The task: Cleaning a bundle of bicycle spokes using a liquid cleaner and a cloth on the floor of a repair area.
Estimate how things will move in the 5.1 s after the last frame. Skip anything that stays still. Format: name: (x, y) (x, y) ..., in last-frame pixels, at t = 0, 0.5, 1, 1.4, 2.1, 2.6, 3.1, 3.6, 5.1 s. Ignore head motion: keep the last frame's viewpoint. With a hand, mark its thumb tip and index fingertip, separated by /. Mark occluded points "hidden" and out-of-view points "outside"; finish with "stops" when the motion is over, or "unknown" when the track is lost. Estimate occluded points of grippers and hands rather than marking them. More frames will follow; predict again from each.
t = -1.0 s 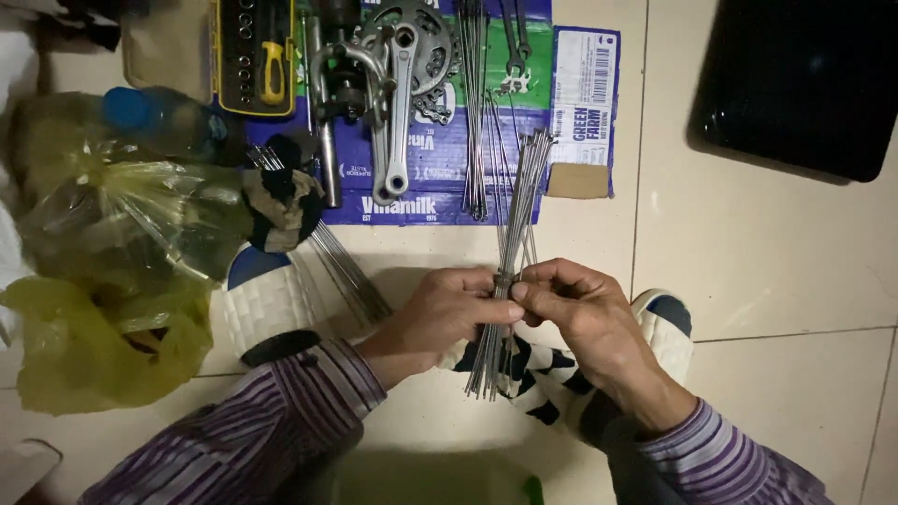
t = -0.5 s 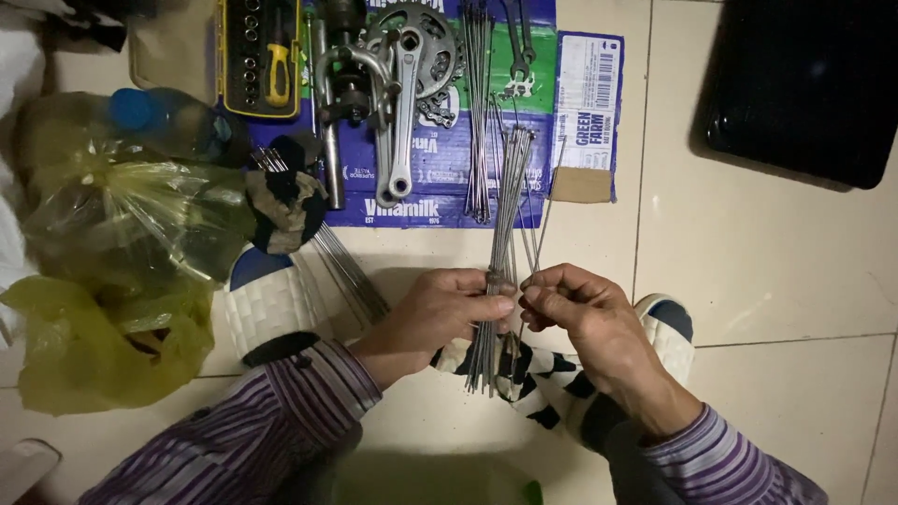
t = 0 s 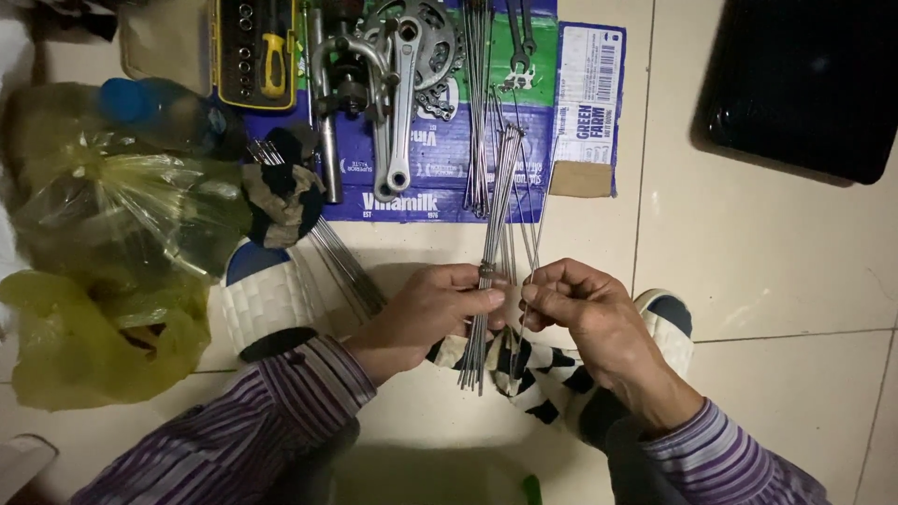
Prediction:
tied bundle of bicycle spokes: (490, 258) (477, 253) (468, 241) (467, 241) (464, 199) (487, 149) (483, 151) (480, 155) (446, 184)
single metal bicycle spoke: (533, 269) (537, 269) (540, 257) (542, 255) (537, 257) (519, 269) (512, 270) (512, 271) (591, 233)
left hand: (505, 288)/(504, 286) (487, 285)/(487, 281) (482, 279)/(485, 276) (482, 276)/(484, 275) (475, 243)/(487, 244) (511, 186)/(531, 185) (504, 184)/(524, 185) (502, 184)/(518, 187) (431, 206)/(460, 200)
right hand: (521, 291)/(524, 291) (535, 288)/(531, 279) (531, 291)/(526, 280) (529, 291)/(525, 282) (534, 302)/(523, 298) (519, 319)/(509, 309) (518, 319)/(506, 313) (515, 322)/(505, 314) (586, 203)/(591, 184)

